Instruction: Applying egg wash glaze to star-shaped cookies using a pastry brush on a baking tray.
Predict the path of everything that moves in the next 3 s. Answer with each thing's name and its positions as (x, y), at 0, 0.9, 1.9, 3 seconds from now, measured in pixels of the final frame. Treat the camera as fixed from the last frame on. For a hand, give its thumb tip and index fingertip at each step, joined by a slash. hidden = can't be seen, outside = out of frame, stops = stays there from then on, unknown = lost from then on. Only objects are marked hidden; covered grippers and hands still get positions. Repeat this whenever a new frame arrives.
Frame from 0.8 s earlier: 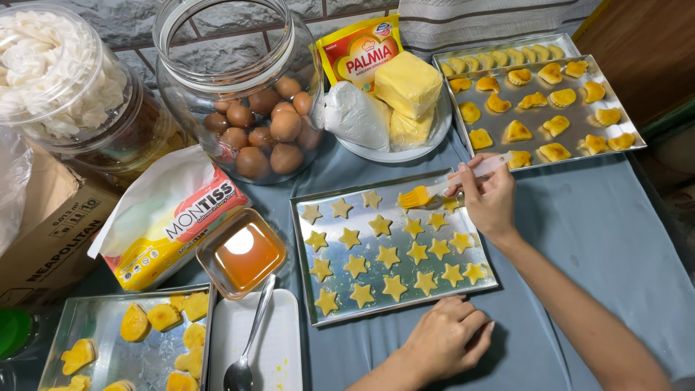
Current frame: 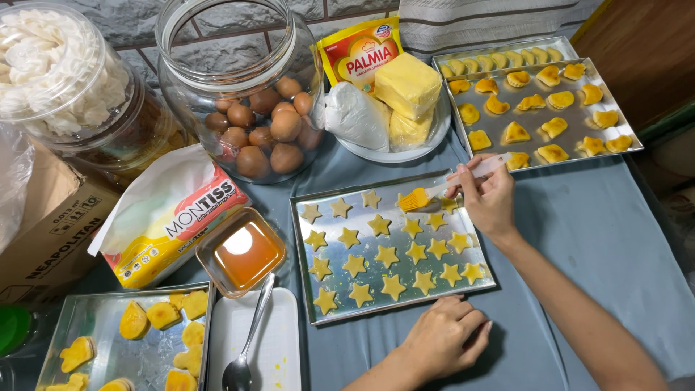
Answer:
pastry brush with yellow bristles: (451, 185) (297, 237) (317, 231) (449, 183)
right hand: (460, 168)/(467, 168) (300, 235)/(297, 240) (323, 234)/(316, 235) (461, 167)/(468, 169)

